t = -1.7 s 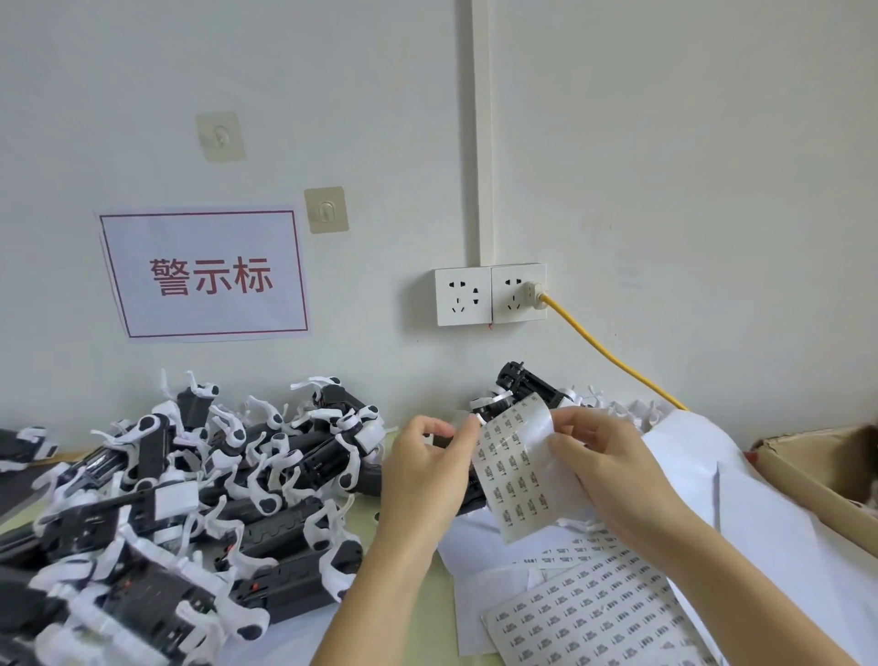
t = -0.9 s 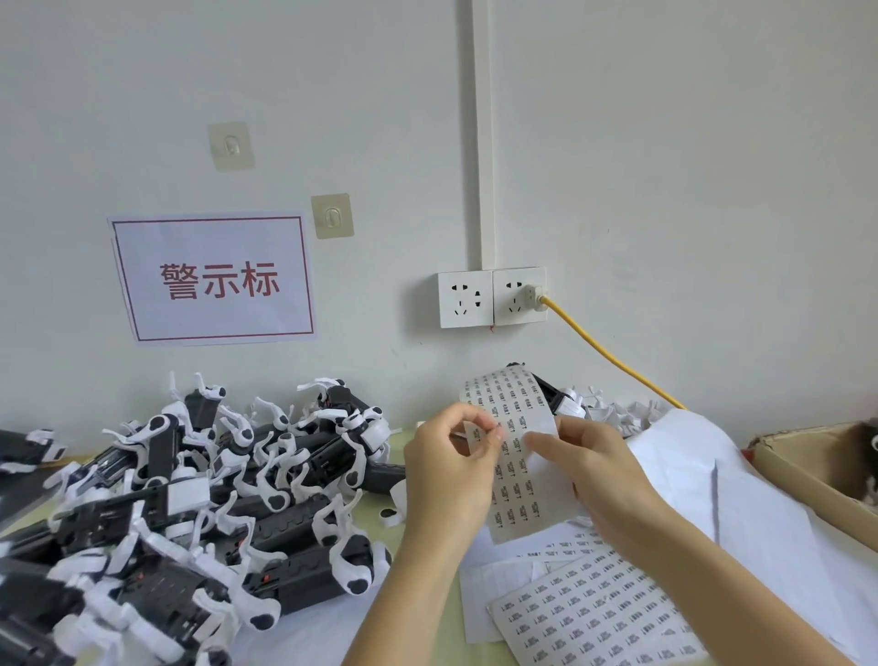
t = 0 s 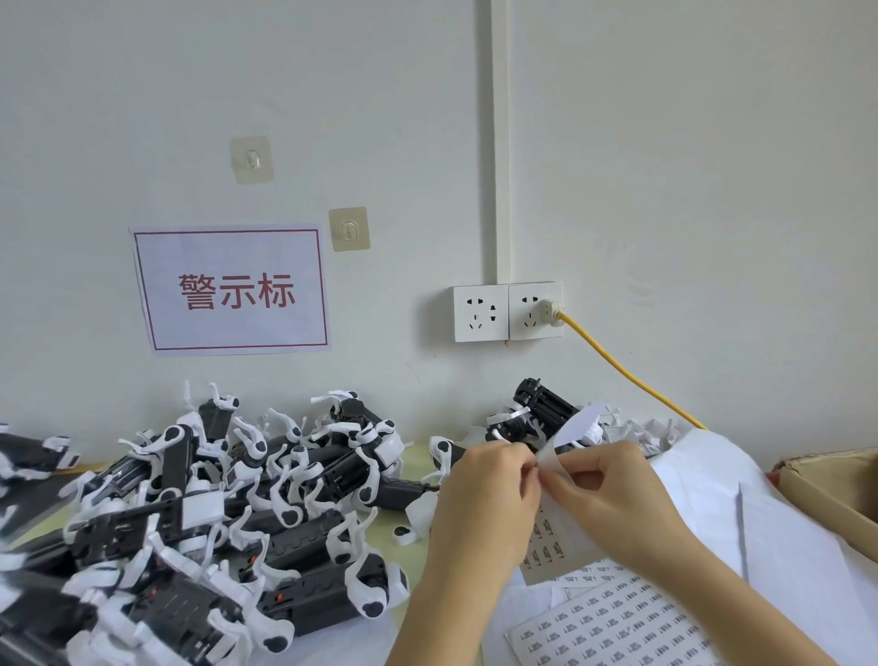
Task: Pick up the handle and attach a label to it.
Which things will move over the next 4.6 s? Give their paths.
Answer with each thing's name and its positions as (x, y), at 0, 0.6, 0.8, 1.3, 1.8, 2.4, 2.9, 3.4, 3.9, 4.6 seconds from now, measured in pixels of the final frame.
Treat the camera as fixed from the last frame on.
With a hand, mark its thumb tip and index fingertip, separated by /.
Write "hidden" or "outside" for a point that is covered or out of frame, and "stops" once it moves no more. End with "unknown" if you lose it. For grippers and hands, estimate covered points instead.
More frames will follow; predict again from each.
printed label sheet: (560, 505) (560, 514) (568, 513) (568, 510) (571, 476) (607, 573) stops
black and white plastic handle: (512, 498) (512, 498) (512, 498) (512, 498) (512, 498) (512, 498) (512, 498) (512, 498) (484, 501) (497, 464)
left hand: (532, 456)/(531, 475) (531, 462)/(534, 478) (542, 465)/(548, 469) (533, 461)/(545, 477) (498, 446)/(504, 455) (492, 450)/(500, 456) (498, 453)/(508, 458) (478, 462)/(504, 435) (458, 514)/(478, 470) (530, 478)/(499, 436)
right hand: (541, 464)/(534, 493) (546, 474)/(549, 504) (552, 470)/(562, 504) (552, 475)/(565, 501) (590, 459)/(567, 455) (598, 457)/(587, 431) (521, 482)/(485, 467) (562, 451)/(549, 448) (554, 463)/(553, 477) (546, 455)/(544, 476)

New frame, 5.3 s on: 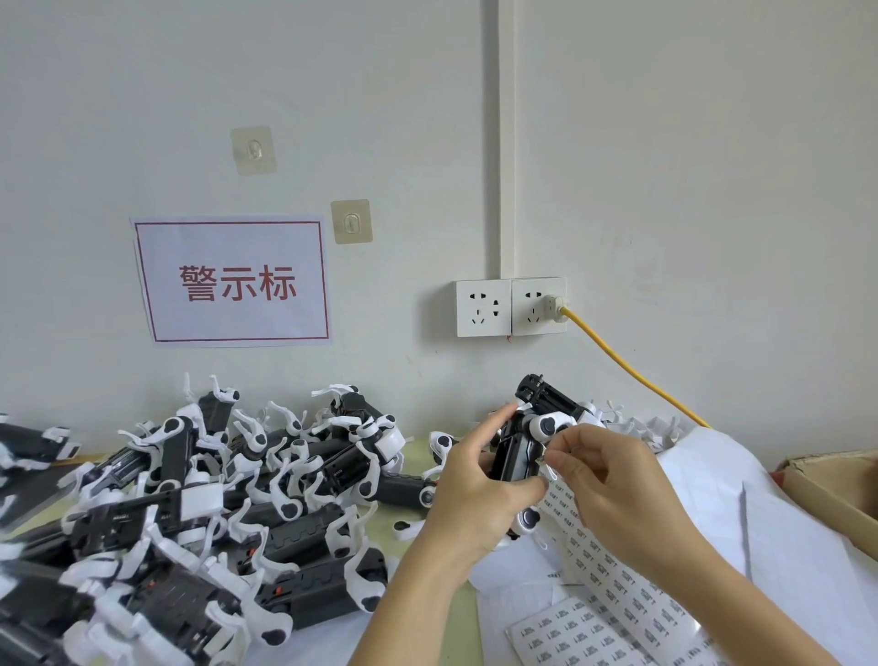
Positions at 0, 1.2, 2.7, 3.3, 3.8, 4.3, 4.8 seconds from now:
left hand: (547, 477)/(522, 397) (553, 473)/(528, 403) (544, 452)/(529, 406) (527, 463)/(526, 401) (547, 465)/(531, 398) (547, 464)/(533, 402) (545, 469)/(539, 404)
right hand: (548, 450)/(548, 472) (547, 451)/(546, 472) (561, 442)/(559, 456) (553, 446)/(549, 462) (551, 445)/(548, 456) stops

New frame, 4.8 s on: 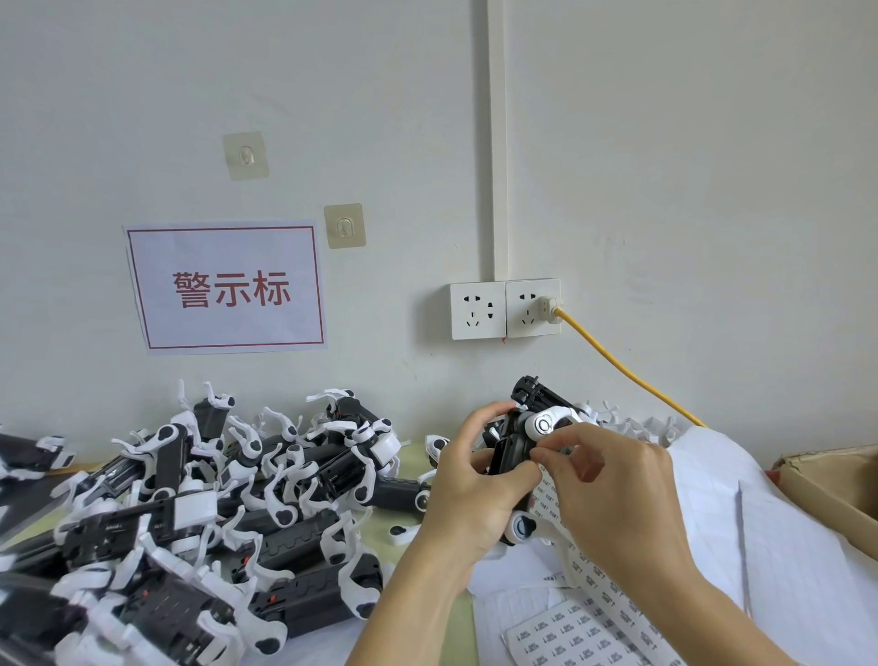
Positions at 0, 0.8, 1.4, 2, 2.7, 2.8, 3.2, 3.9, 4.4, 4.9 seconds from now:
black and white plastic handle: (514, 467) (500, 466) (488, 458) (532, 473) (517, 423) (510, 426) (525, 443) outside hidden hidden
left hand: (538, 472)/(531, 407) (517, 454)/(503, 405) (508, 435)/(488, 401) (553, 496)/(550, 416) (496, 423)/(492, 425) (487, 420)/(482, 409) (470, 411)/(473, 440) (518, 460)/(535, 470) (447, 447)/(437, 421) (432, 438)/(439, 423)
right hand: (534, 451)/(536, 459) (553, 473)/(499, 431) (577, 458)/(528, 435) (548, 432)/(528, 418) (550, 429)/(545, 401) (545, 447)/(535, 404) (561, 421)/(539, 441) outside (579, 473)/(566, 480) (543, 522)/(522, 499)

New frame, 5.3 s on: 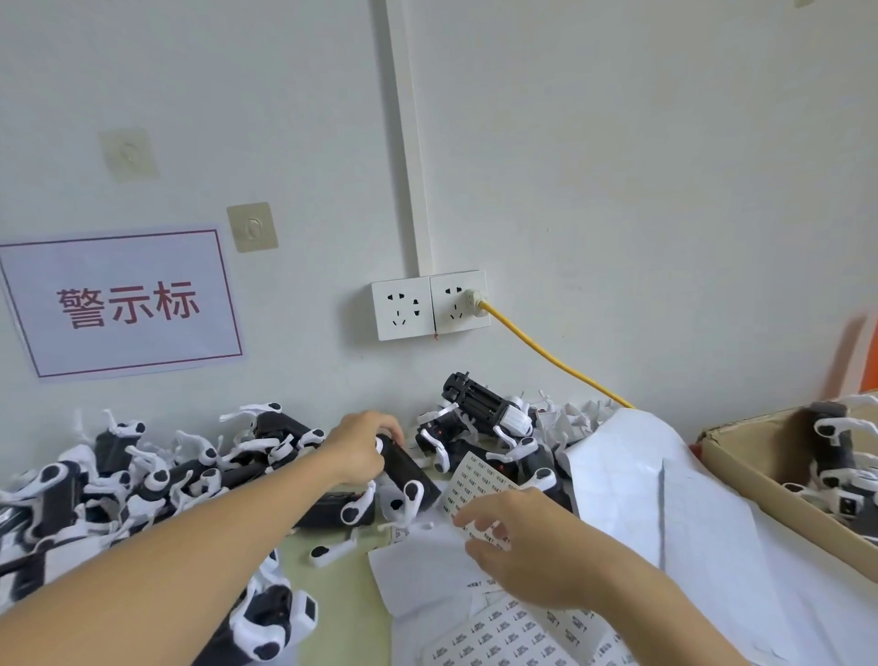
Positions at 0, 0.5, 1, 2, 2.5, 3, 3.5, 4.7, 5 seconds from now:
printed label sheet: (491, 501) (491, 501) (491, 501) (491, 501) (522, 535) (507, 501) (457, 481) (432, 471) (428, 472)
black and white plastic handle: (405, 471) (393, 374) (400, 420) stops
black and white plastic handle: (327, 509) (327, 509) (327, 509) (359, 496) (385, 520) (408, 517) (325, 543) stops
left hand: (367, 458)/(403, 446) (382, 387)/(360, 385) (339, 449)/(356, 449) (349, 447)/(371, 462) (400, 539)/(364, 508) (391, 530)/(409, 495) (468, 461)/(470, 484) (454, 466)/(461, 486) (455, 466)/(454, 497)
right hand: (460, 530)/(443, 506) (461, 529)/(444, 504) (465, 531)/(446, 511) (546, 505)/(524, 475) (523, 481)/(507, 440) (527, 441)/(521, 409) (502, 418)/(506, 393) (466, 479)/(466, 516) (470, 475)/(472, 524)

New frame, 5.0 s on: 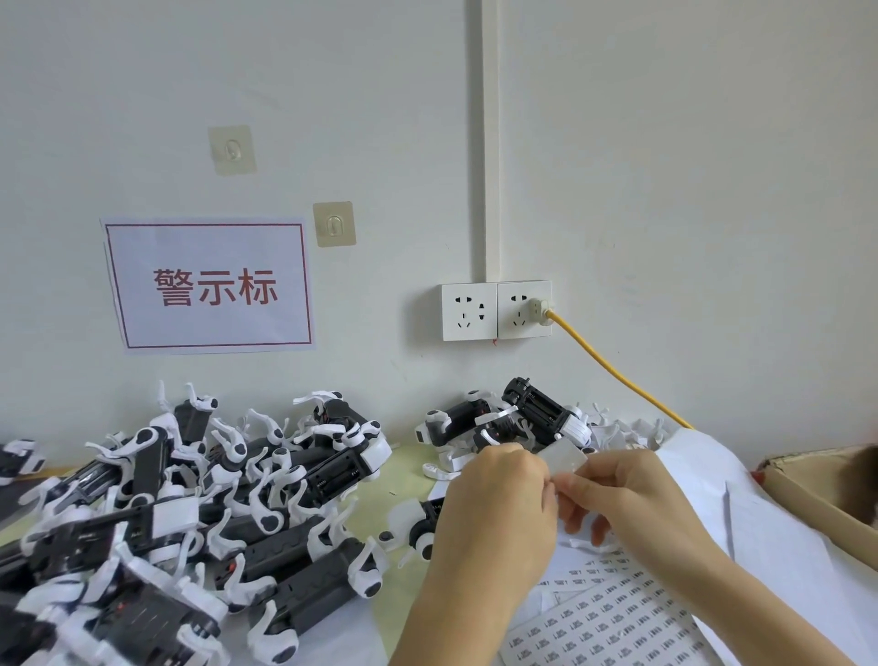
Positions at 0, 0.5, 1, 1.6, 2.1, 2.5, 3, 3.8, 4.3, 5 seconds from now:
printed label sheet: (562, 459) (562, 463) (559, 461) (560, 467) (563, 467) (605, 574) stops
black and white plastic handle: (427, 520) (427, 520) (427, 520) (427, 520) (427, 520) (427, 520) (427, 520) (470, 512) (488, 464) (517, 472)
left hand: (545, 463)/(541, 492) (537, 468)/(539, 496) (537, 479)/(546, 492) (534, 474)/(547, 493) (492, 445)/(503, 451) (476, 440)/(489, 442) (495, 434)/(505, 444) (467, 523)/(470, 469) (507, 476)/(486, 448) (542, 487)/(528, 410)
right hand: (555, 474)/(563, 520) (551, 481)/(558, 518) (549, 477)/(560, 518) (558, 486)/(569, 522) (603, 463)/(600, 491) (676, 430)/(679, 403) (539, 508)/(489, 435) (534, 483)/(541, 503) (549, 469)/(547, 489) (547, 464)/(548, 483)

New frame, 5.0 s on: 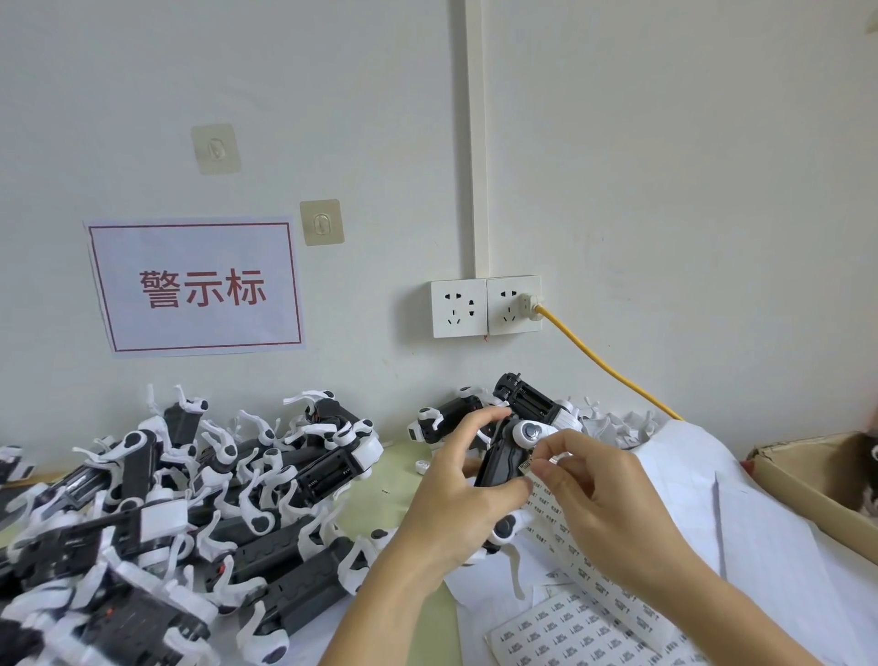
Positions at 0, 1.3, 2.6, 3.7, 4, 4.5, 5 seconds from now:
black and white plastic handle: (502, 467) (501, 462) (486, 455) (531, 471) (547, 441) (502, 433) (616, 441)
left hand: (530, 481)/(515, 405) (527, 469)/(517, 406) (511, 464)/(496, 402) (568, 496)/(547, 415) (550, 465)/(504, 413) (468, 418)/(477, 428) (443, 431)/(478, 462)
right hand: (535, 458)/(535, 477) (526, 460)/(529, 474) (565, 490)/(498, 437) (557, 434)/(527, 427) (602, 410)/(567, 428) (562, 426)/(531, 425) (659, 418)/(642, 449)

